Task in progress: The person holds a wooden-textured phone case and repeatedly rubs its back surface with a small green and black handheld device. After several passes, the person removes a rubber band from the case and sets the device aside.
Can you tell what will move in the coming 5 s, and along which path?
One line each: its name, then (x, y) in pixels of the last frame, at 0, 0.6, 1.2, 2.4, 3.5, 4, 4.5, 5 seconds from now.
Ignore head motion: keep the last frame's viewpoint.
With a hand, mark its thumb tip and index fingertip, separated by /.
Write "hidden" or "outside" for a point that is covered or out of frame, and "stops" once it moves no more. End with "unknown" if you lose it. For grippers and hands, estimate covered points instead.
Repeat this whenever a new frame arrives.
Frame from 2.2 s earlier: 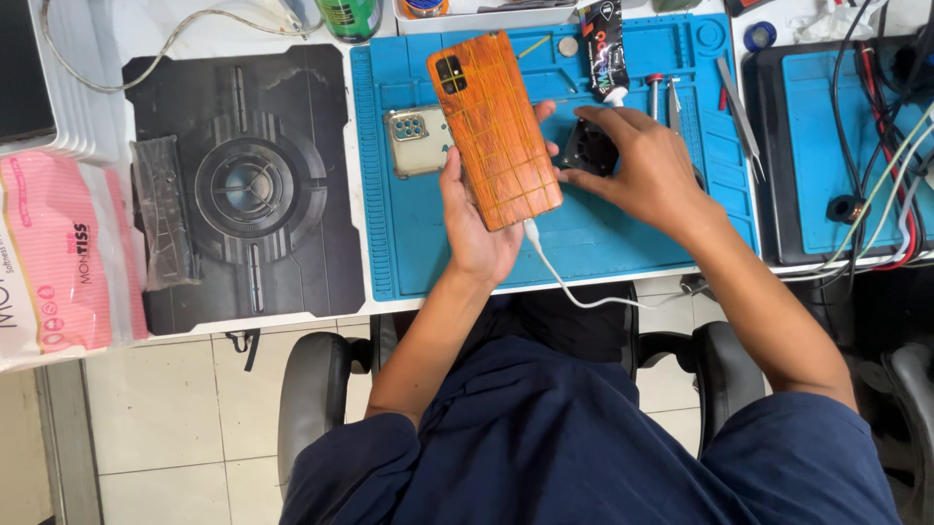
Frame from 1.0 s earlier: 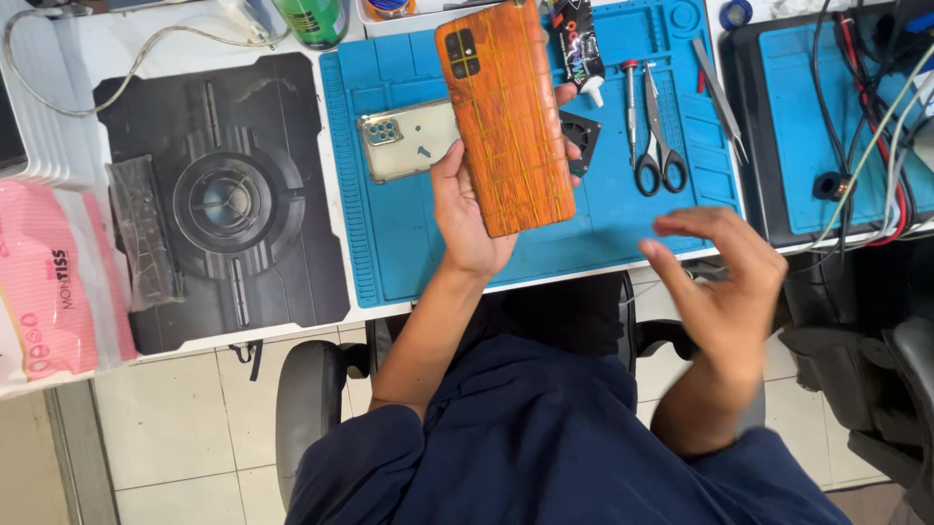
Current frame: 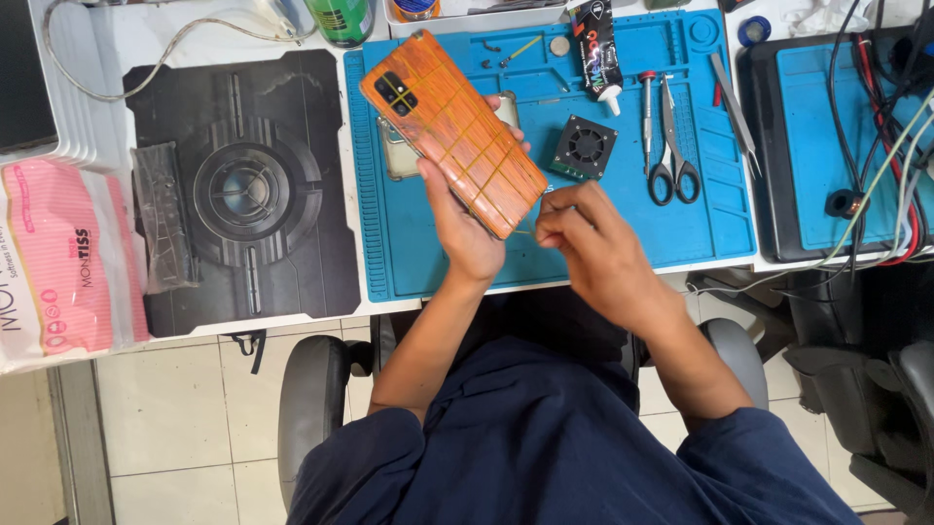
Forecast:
phone with wood-textured back: (452, 134) (476, 138) (435, 128) (484, 151) (479, 169) (474, 189) (419, 171) (441, 150)
bunch of yellow rubber bands: (474, 157) (473, 118) (441, 140) (482, 95) (480, 79) (498, 117) (502, 152) (499, 125)
left hand: (410, 161)/(464, 103) (427, 147)/(500, 108) (376, 145)/(427, 85) (430, 148)/(511, 120) (424, 145)/(504, 118) (429, 143)/(512, 140) (368, 142)/(438, 100) (382, 137)/(448, 89)
right hand: (550, 242)/(545, 234) (545, 157)/(540, 133) (547, 191)/(537, 185) (529, 111)/(519, 103) (530, 94)/(517, 84) (540, 142)/(523, 136) (541, 148)/(534, 141) (533, 98)/(527, 91)

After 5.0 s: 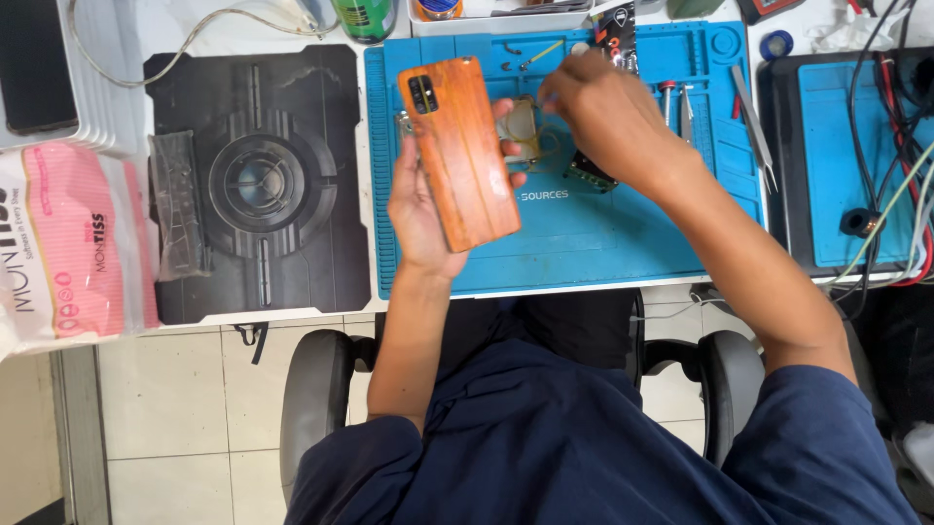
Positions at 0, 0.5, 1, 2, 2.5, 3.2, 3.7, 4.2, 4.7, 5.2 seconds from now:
phone with wood-textured back: (458, 153) (433, 136) (410, 154) (410, 170) (397, 182) (442, 187) (484, 166) (494, 172) (434, 148) (469, 159)
yellow rubber band: hidden (438, 142) (441, 147) (429, 188) (426, 205) (548, 127) (552, 127) (557, 127) (562, 127) hidden
small SIM card tray: hidden hidden hidden hidden hidden hidden hidden hidden (556, 69) (552, 124)
left hand: (400, 138)/(468, 93) (397, 168)/(427, 93) (424, 150)/(390, 92) (372, 201)/(393, 121) (374, 207)/(366, 134) (402, 153)/(453, 132) (468, 188)/(454, 126) (480, 197)/(489, 137) (412, 171)/(427, 115) (446, 179)/(467, 126)
right hand: (552, 105)/(546, 98) (503, 193)/(503, 182) (529, 151)/(527, 140) (484, 215)/(479, 210) (487, 236)/(485, 232) (575, 109)/(549, 94) (495, 130)/(483, 106) unknown

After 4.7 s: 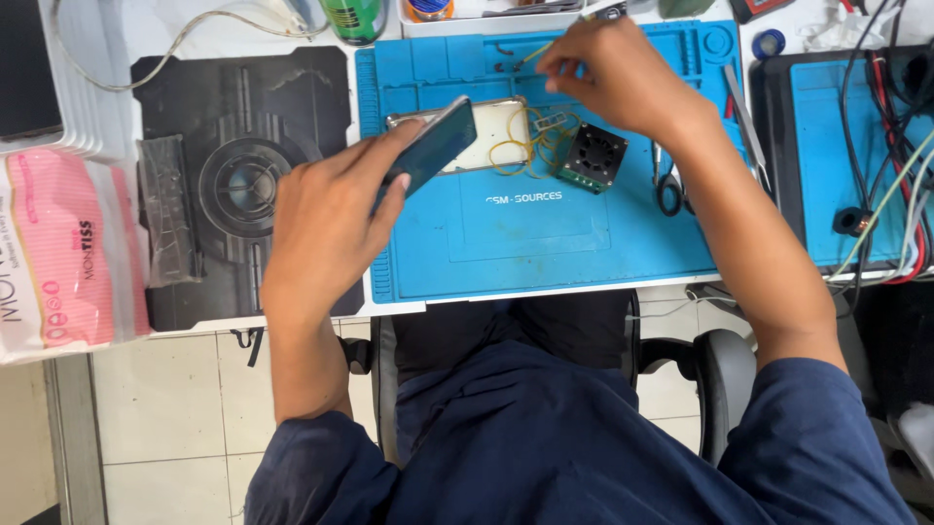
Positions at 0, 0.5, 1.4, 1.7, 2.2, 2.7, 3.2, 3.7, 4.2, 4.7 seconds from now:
phone with wood-textured back: (428, 152) (464, 163) (490, 191) (490, 191) (493, 191) (492, 193) (490, 196) (475, 204) (517, 170) (517, 137)
small SIM card tray: (552, 70) (548, 125) (533, 126) (527, 131) (532, 129) (525, 153) hidden hidden hidden hidden
left hand: (405, 175)/(421, 118) (441, 183)/(461, 130) (462, 212)/(488, 162) (463, 212)/(488, 160) (467, 214)/(490, 167) (465, 215)/(490, 166) (464, 212)/(488, 158) (447, 217)/(471, 125) (513, 242)/(495, 118) (532, 211)/(493, 95)
right hand: (553, 86)/(543, 66) (560, 128)/(557, 113) (532, 136)/(533, 113) (528, 138)/(528, 111) (529, 144)/(539, 108) (533, 135)/(554, 119) (514, 164)/(525, 144) (546, 219)/(511, 143) (563, 212)/(523, 101) (569, 196)/(529, 57)

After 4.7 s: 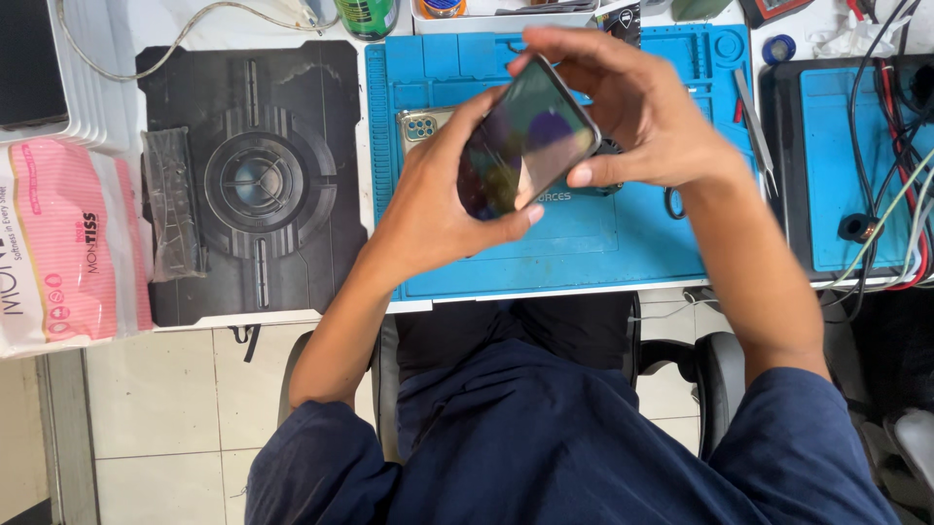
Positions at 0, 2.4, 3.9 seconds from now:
phone with wood-textured back: (525, 139) (483, 214) (496, 217)
left hand: (538, 213)/(502, 96) (195, 42)/(183, 24) (10, 264)/outside
right hand: (576, 199)/(539, 58) (508, 257)/(490, 162) (530, 235)/(514, 223)

